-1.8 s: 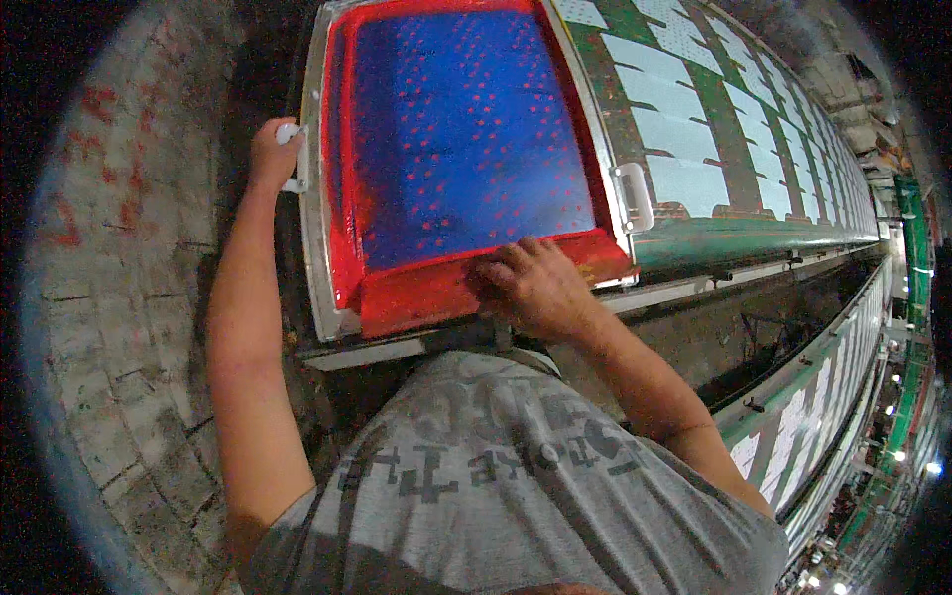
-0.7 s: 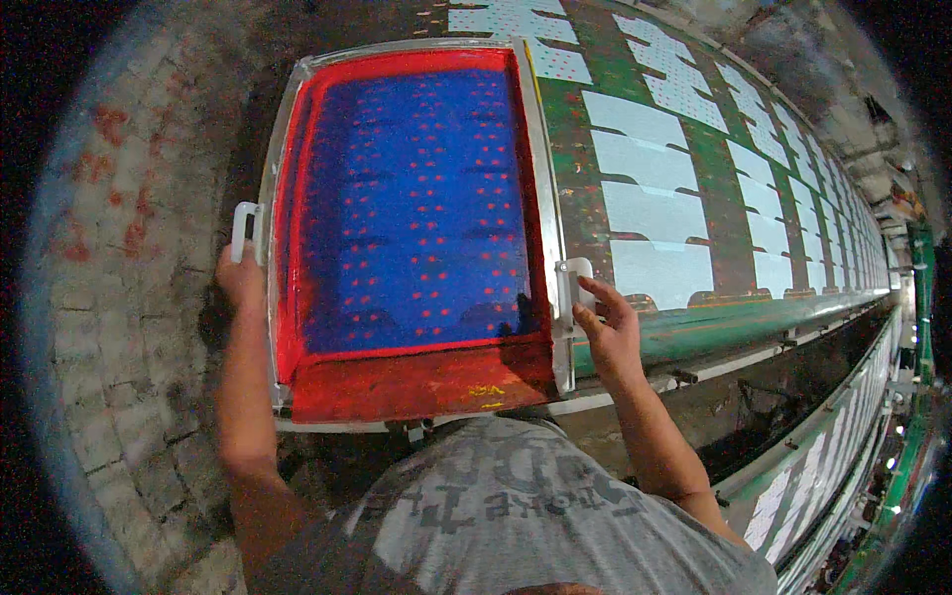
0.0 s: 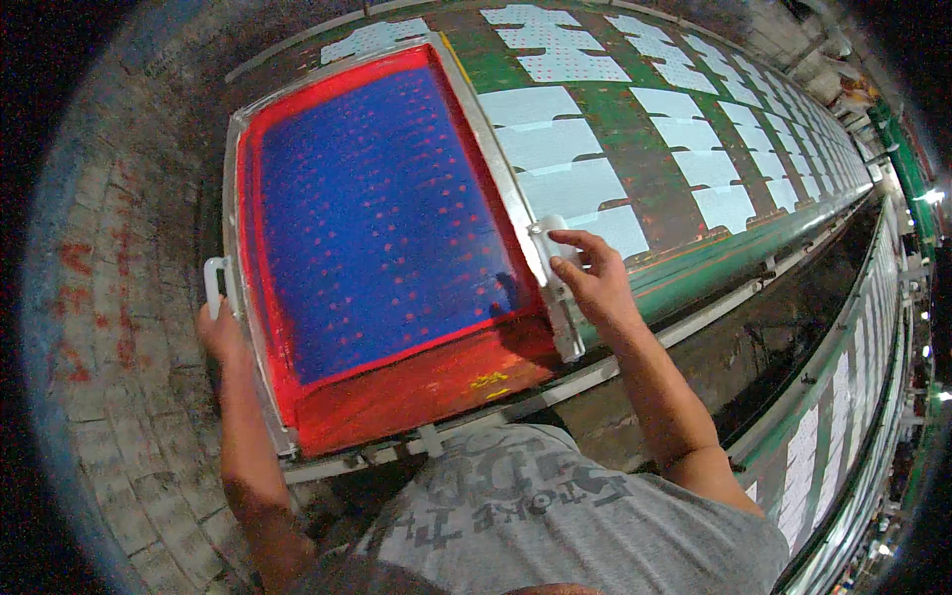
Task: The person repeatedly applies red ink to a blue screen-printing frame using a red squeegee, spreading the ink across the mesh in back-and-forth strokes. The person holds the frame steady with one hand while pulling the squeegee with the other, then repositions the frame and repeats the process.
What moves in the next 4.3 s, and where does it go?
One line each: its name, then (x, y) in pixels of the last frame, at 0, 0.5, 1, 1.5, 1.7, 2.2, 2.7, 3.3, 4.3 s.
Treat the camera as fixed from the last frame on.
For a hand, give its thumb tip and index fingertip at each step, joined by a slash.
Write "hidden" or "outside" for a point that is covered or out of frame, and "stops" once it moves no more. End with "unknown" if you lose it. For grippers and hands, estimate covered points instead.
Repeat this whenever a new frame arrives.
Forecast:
metal screen-printing frame with blue mesh: (379, 235) (530, 193) (552, 189) (528, 199) (530, 195) (528, 195) (533, 194) (528, 194) (526, 201)
red wooden squeegee: (431, 390) (431, 390) (431, 390) (431, 390) (568, 340) (594, 303) (602, 318) (509, 138) (501, 117)
left hand: (222, 300)/(220, 298) (348, 255)/(340, 256) (379, 251)/(370, 251) (389, 256)/(378, 255) (395, 256)/(385, 255) (406, 252)/(378, 232) (407, 255)/(384, 233) (400, 271)/(377, 248) (394, 271)/(372, 252)
right hand: (550, 264)/(552, 238) (671, 238)/(667, 222) (686, 241)/(682, 224) (656, 320)/(646, 294) (646, 344)/(625, 326) (615, 313)/(592, 298) (613, 321)/(592, 304) (523, 130)/(509, 125) (508, 114)/(508, 108)

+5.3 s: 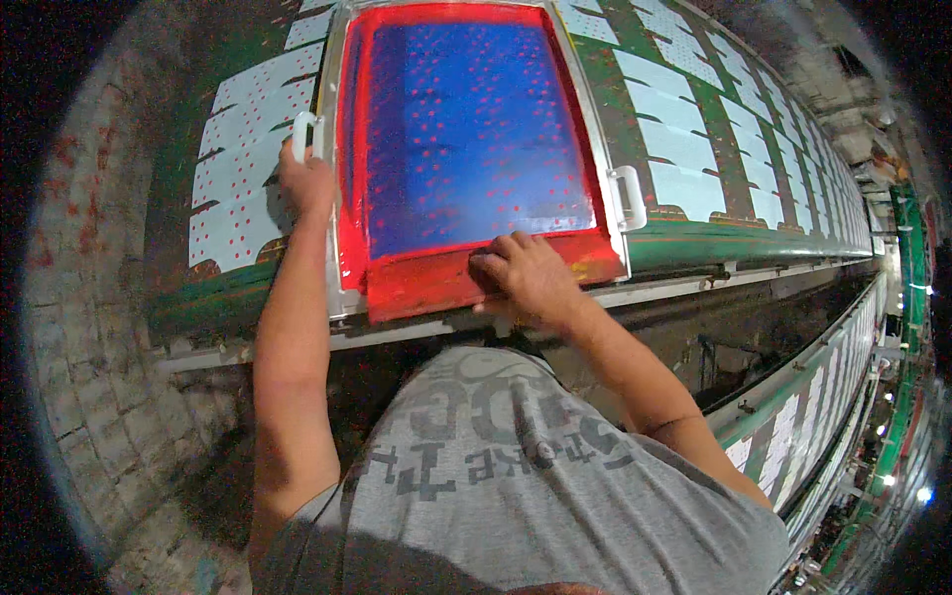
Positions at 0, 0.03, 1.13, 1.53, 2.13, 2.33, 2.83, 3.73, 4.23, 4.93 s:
metal screen-printing frame with blue mesh: (469, 141) (469, 141) (480, 129) (491, 118) (644, 125) (661, 129) (670, 133) (652, 141) (664, 143) (668, 142)
red wooden squeegee: (494, 274) (493, 275) (495, 278) (495, 278) (495, 278) (495, 278) (495, 278) (676, 253) (695, 236) (683, 206)
left hand: (308, 157)/(295, 136) (308, 157)/(295, 136) (282, 171)/(271, 167) (278, 160)/(269, 160) (476, 111)/(464, 108) (528, 120)/(516, 115) (553, 124)/(543, 118) (559, 137)/(545, 129) (568, 137)/(549, 113) (568, 138)/(556, 115)
right hand: (487, 300)/(479, 256) (484, 310)/(479, 258) (613, 196)/(614, 178) (638, 186)/(636, 165) (724, 195)/(722, 185) (737, 203)/(735, 194) (744, 207)/(740, 197) (719, 268)/(711, 250) (710, 235)/(698, 222) (701, 207)/(691, 189)

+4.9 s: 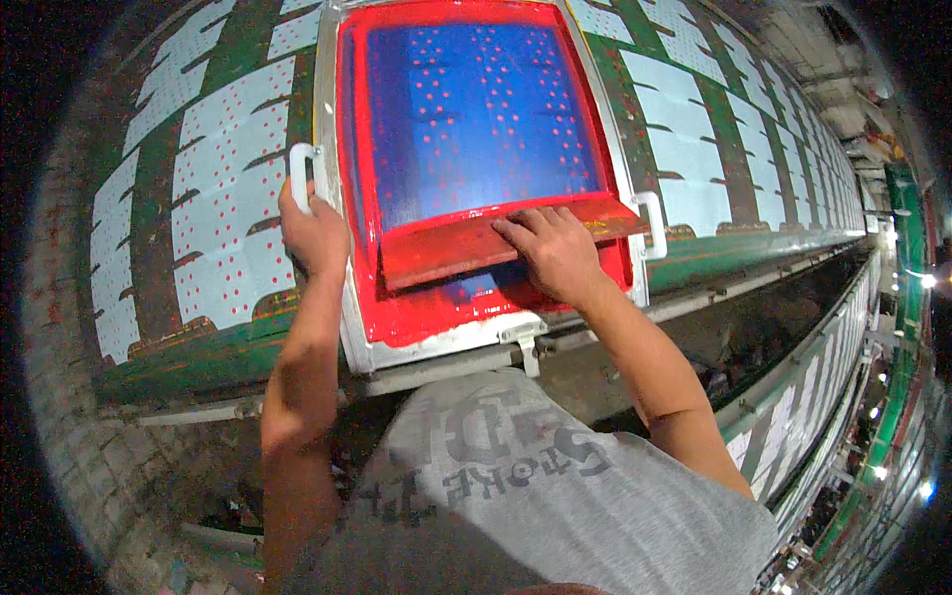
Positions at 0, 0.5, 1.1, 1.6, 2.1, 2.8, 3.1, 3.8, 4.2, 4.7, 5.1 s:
metal screen-printing frame with blue mesh: (483, 149) (466, 143) (463, 143) (466, 143) (475, 145) (474, 150) (458, 151) (492, 148) (551, 131) (668, 146) (676, 148)
red wooden squeegee: (509, 241) (470, 59) (460, 12) (480, 89) (512, 255) (514, 311) (527, 307) stops
left hand: (311, 199)/(293, 176) (304, 208)/(289, 191) (303, 214)/(287, 198) (308, 208)/(293, 186) (311, 193)/(291, 174) (296, 191)/(279, 171) (287, 195)/(272, 183) (283, 202)/(272, 201) (308, 167)/(300, 166) (522, 146)/(512, 141) (567, 152)/(558, 145)
right hand: (525, 243)/(502, 220) (480, 54)/(465, 44) (474, 8)/(475, 4) (493, 86)/(476, 78) (538, 260)/(507, 242) (511, 360)/(507, 309) (603, 291)/(606, 260) (645, 220)/(642, 202) (690, 205)/(685, 187) (739, 216)/(738, 205) (748, 217)/(746, 206)

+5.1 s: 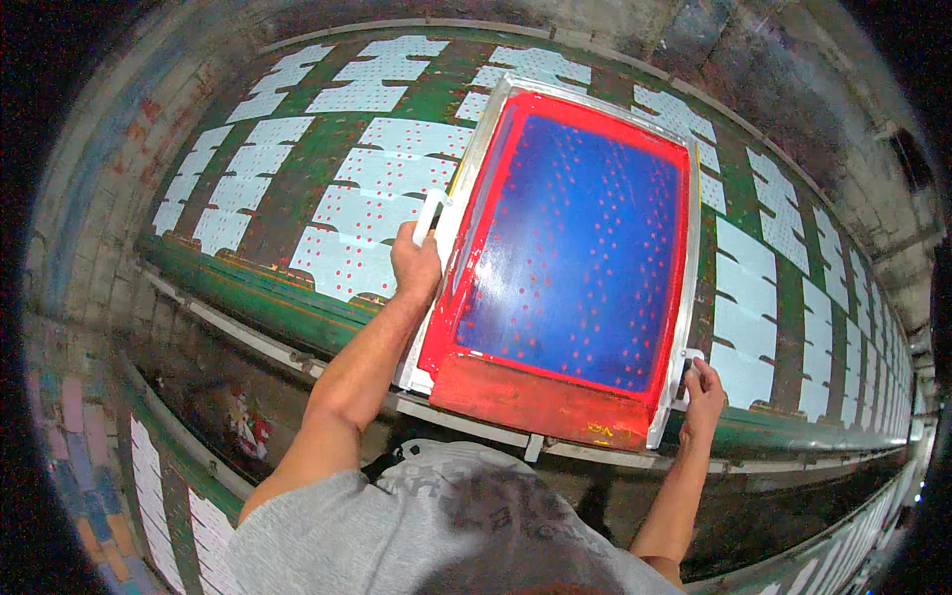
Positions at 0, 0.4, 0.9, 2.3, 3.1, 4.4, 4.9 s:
red wooden squeegee: (541, 402) (541, 402) (513, 391) (594, 226) (604, 141) (565, 354) (536, 406)
left hand: (429, 233)/(424, 226) (431, 237)/(424, 227) (440, 242)/(433, 233) (429, 250)/(423, 223) (421, 258)/(412, 233) (432, 242)/(428, 218) (430, 233)/(419, 212)
right hand: (687, 375)/(693, 361) (676, 382)/(693, 365) (593, 435)/(582, 408) (591, 238)/(585, 226) (608, 144)/(605, 139) (574, 357)/(561, 339) (525, 428)/(539, 391)

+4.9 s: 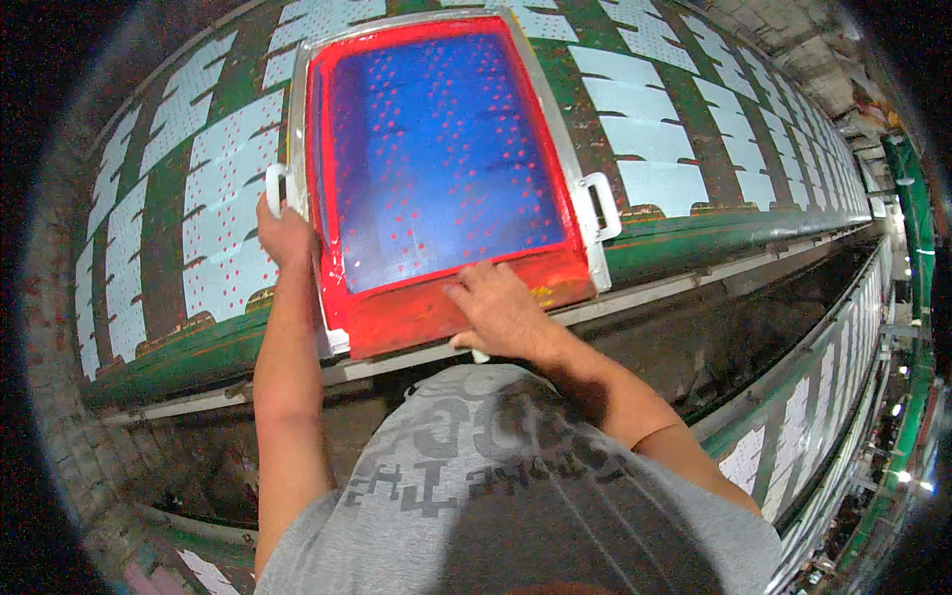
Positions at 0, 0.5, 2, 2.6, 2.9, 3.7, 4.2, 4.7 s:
metal screen-printing frame with blue mesh: (434, 164) (423, 164) (620, 130) (641, 136) (643, 138) (625, 142) stops
red wooden squeegee: (469, 305) (653, 261) (653, 261) (653, 261) (653, 261) (666, 248) (677, 267) (640, 170)
left hand: (282, 204)/(265, 192) (268, 215)/(258, 208) (470, 153)/(458, 146) (523, 150)/(511, 143) (516, 156)/(500, 148) (510, 108)/(499, 105) (509, 106)/(503, 92) (503, 106)/(494, 92)
right hand: (460, 333)/(452, 289) (581, 235)/(589, 203) (710, 198)/(707, 190) (726, 204)/(722, 194) (727, 211)/(733, 193) (689, 242)/(671, 226) (696, 260)/(681, 244) (667, 173)/(650, 154)

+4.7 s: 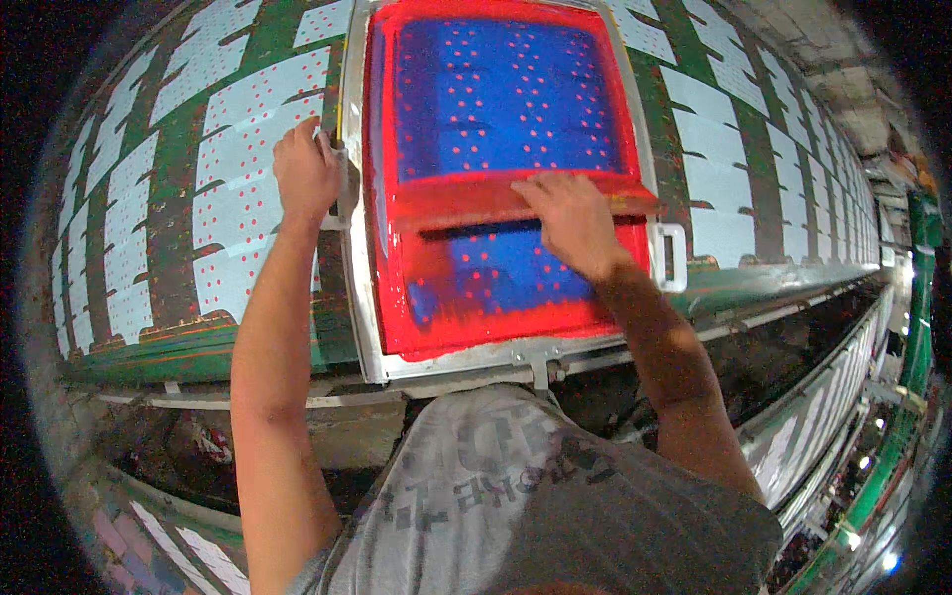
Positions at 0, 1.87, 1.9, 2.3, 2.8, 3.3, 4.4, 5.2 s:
metal screen-printing frame with blue mesh: (503, 164) (486, 144) (486, 145) (488, 151) (489, 155) (491, 156) (501, 163) (490, 155)
red wooden squeegee: (524, 199) (465, 49) (464, 59) (442, 159) (502, 10) (506, 27) (543, 310) (552, 344)
left hand: (321, 134)/(313, 117) (304, 153)/(301, 135) (304, 153)/(301, 135) (301, 152)/(299, 131) (298, 159)/(297, 134) (303, 152)/(304, 127) (339, 161)/(316, 146) (310, 184)/(292, 189)
right hand: (549, 213)/(522, 184) (486, 38)/(454, 42) (485, 49)/(451, 55) (444, 166)/(446, 165) (522, 11)/(498, 6) (518, 28)/(496, 21) (557, 309)/(534, 291) (593, 350)/(580, 327)

